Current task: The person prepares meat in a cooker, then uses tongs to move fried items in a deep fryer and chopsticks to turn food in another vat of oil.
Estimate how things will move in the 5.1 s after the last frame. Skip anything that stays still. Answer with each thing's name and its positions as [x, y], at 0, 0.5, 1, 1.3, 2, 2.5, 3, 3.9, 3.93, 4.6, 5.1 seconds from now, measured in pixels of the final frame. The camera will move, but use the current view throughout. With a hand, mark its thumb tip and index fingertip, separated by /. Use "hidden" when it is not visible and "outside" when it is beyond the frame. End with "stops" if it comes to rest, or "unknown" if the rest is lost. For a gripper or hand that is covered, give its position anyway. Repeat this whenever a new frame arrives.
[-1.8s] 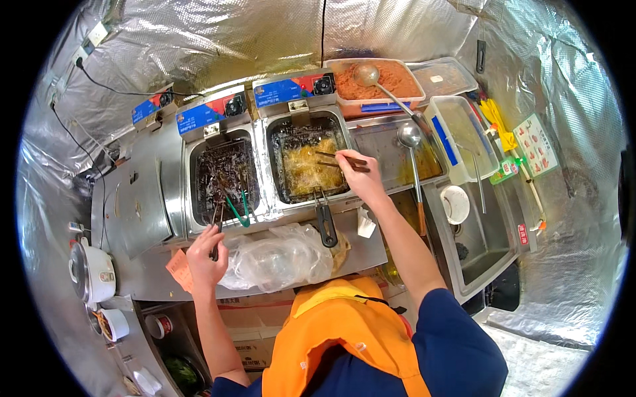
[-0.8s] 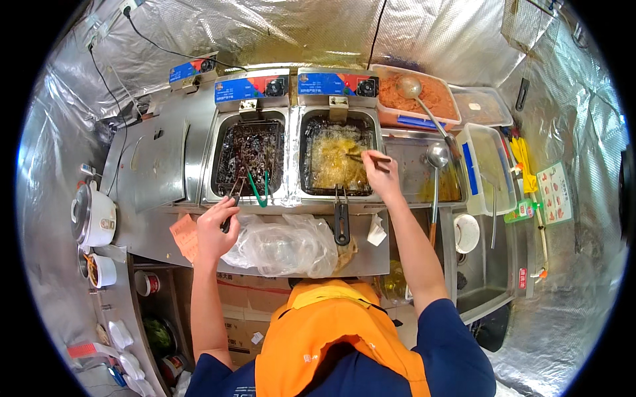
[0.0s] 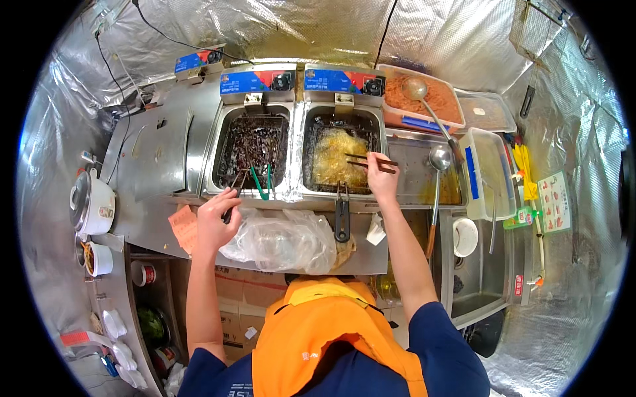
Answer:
dark wooden chopsticks: [371, 163] [371, 156] [376, 164] [381, 167] [381, 157] [375, 154] [382, 151] [384, 147] [378, 144] [382, 149] [379, 152]
right hand: [372, 156]/[370, 159] [373, 145]/[373, 148] [379, 157]/[376, 159] [384, 156]/[381, 159] [380, 148]/[379, 152] [378, 143]/[375, 148] [380, 143]/[381, 137] [387, 137]/[386, 132] [381, 138]/[380, 133] [384, 140]/[383, 135] [378, 145]/[375, 142]

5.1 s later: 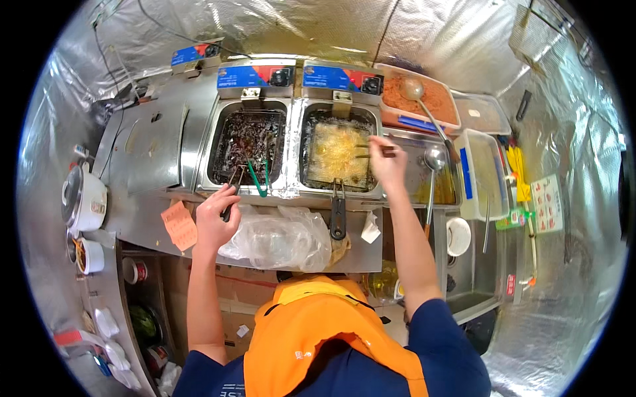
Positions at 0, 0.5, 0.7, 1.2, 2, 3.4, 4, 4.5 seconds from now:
dark wooden chopsticks: [376, 151] [371, 159] [374, 167] [376, 150] [369, 157] [380, 163] [374, 157] [358, 160]
right hand: [375, 144]/[372, 140] [381, 152]/[377, 150] [382, 154]/[377, 158] [380, 141]/[377, 145] [367, 146]/[365, 149] [379, 151]/[374, 151] [381, 147]/[377, 151] [369, 151]/[367, 153]

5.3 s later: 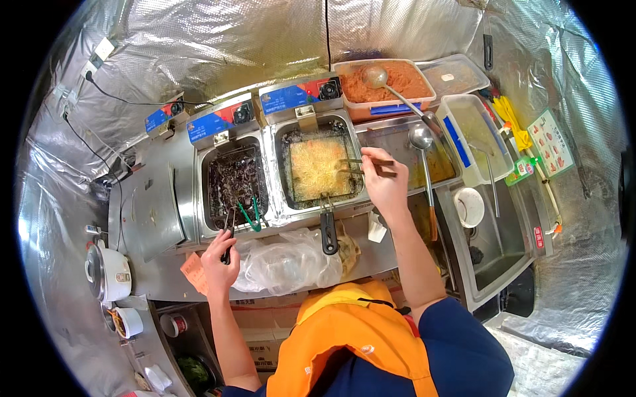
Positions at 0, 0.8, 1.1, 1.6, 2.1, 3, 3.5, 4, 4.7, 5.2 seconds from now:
dark wooden chopsticks: [366, 167] [350, 168] [346, 157] [343, 153] [342, 171] [345, 151] [334, 163] [346, 149] [360, 161] [351, 162]
right hand: [356, 161]/[353, 155] [352, 157]/[350, 154] [351, 149]/[349, 146] [345, 146]/[343, 144] [343, 159]/[341, 157] [346, 142]/[344, 142] [335, 153]/[333, 151] [336, 139]/[335, 136] [362, 154]/[360, 154] [353, 152]/[351, 151]

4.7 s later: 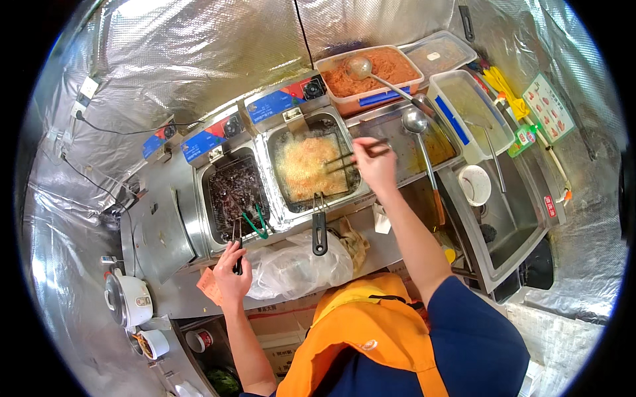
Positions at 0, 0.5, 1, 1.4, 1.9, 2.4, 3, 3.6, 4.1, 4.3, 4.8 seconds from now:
dark wooden chopsticks: [356, 156] [346, 158] [340, 149] [330, 155] [340, 144] [335, 152] [330, 164] [337, 147] [328, 142] [320, 141] [354, 150]
left hand: [243, 260]/[243, 252] [243, 261]/[242, 252] [245, 259]/[245, 252] [245, 260]/[245, 252] [247, 258]/[247, 250] [252, 251]/[251, 244] [249, 257]/[248, 249] [245, 260]/[244, 252] [254, 257]/[252, 249] stops
right hand: [356, 148]/[354, 148] [346, 148]/[344, 147] [335, 144]/[333, 142] [325, 148]/[324, 147] [331, 136]/[329, 135] [330, 141]/[330, 139] [327, 157]/[328, 157] [328, 140]/[328, 141] [329, 137]/[331, 140] [315, 136]/[319, 137] [348, 139]/[351, 144]

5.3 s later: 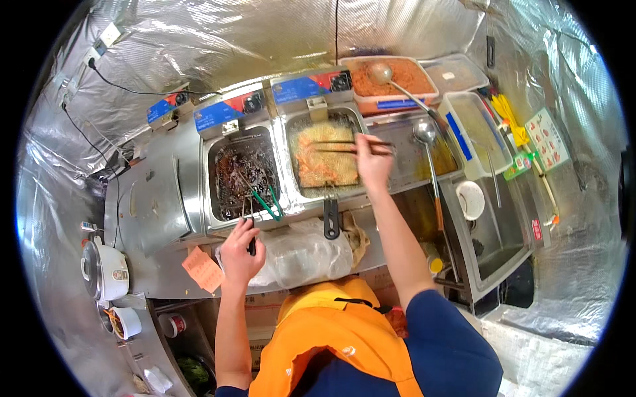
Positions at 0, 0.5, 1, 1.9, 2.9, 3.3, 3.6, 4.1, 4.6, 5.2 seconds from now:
dark wooden chopsticks: [351, 147] [359, 156] [338, 146] [356, 143] [366, 149] [362, 148] [353, 139] [367, 146] [351, 182] [352, 192]
dark wire fryer basket with black handle: [244, 175] [244, 175] [245, 175] [242, 176] [245, 175] [238, 169] [223, 166] [236, 166] [238, 169] [239, 159]
green-handled metal tongs: [260, 194] [260, 194] [260, 194] [260, 194] [260, 194] [260, 194] [260, 194] [260, 194] [260, 194] [248, 187]
left hand: [256, 241]/[254, 232] [256, 240]/[255, 230] [254, 242]/[254, 232] [256, 244]/[256, 234] [248, 233]/[244, 223] [226, 232]/[231, 224] [216, 237]/[222, 224] [231, 241]/[235, 230] [238, 246]/[238, 233] [256, 250]/[245, 230]
right hand: [358, 134]/[356, 136] [361, 138]/[361, 144] [336, 134]/[338, 142] [350, 139]/[350, 143] [368, 135]/[367, 137] [364, 134]/[363, 138] [355, 131]/[354, 134] [359, 136]/[358, 138] [356, 185]/[345, 176] [274, 219]/[289, 204]

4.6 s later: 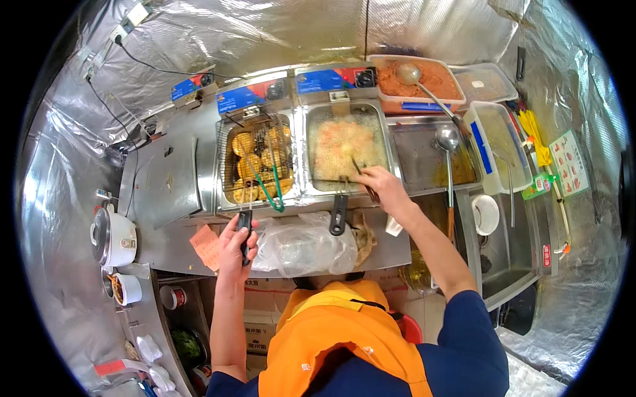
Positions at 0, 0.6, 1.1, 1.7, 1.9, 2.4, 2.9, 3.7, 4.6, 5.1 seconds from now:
dark wire fryer basket with black handle: [254, 154] [258, 144] [238, 92] [246, 106] [244, 94] [238, 82] [232, 91] [240, 109] [236, 107] [241, 116]
green-handled metal tongs: [266, 179] [244, 178] [243, 185] [256, 183] [252, 180] [243, 174] [243, 185] [244, 177] [270, 158] [238, 151]
round golden fried cake: [249, 167] [249, 167] [249, 167] [239, 169] [236, 169] [233, 170] [232, 165] [213, 150] [179, 156] [179, 156]
round golden fried cake: [243, 144] [243, 144] [243, 144] [243, 144] [243, 144] [243, 144] [235, 152] [239, 145] [188, 161] [188, 161]
round golden fried cake: [274, 158] [274, 158] [274, 158] [274, 158] [274, 158] [274, 158] [274, 158] [274, 158] [271, 152] [242, 111]
left hand: [245, 229]/[247, 216] [263, 236]/[255, 214] [239, 200]/[231, 178] [248, 209]/[238, 189] [247, 207]/[239, 186] [244, 206]/[233, 184] [242, 212]/[232, 191] [255, 205]/[244, 188] [248, 198]/[242, 181] [251, 204]/[246, 188]
right hand: [370, 184]/[360, 173] [283, 208]/[300, 194] [280, 202]/[288, 210] [280, 188]/[283, 196] [278, 184]/[282, 193] [262, 182]/[264, 191] [267, 191]/[271, 202] [285, 202]/[292, 207] [302, 178]/[305, 171] [283, 176]/[292, 166]

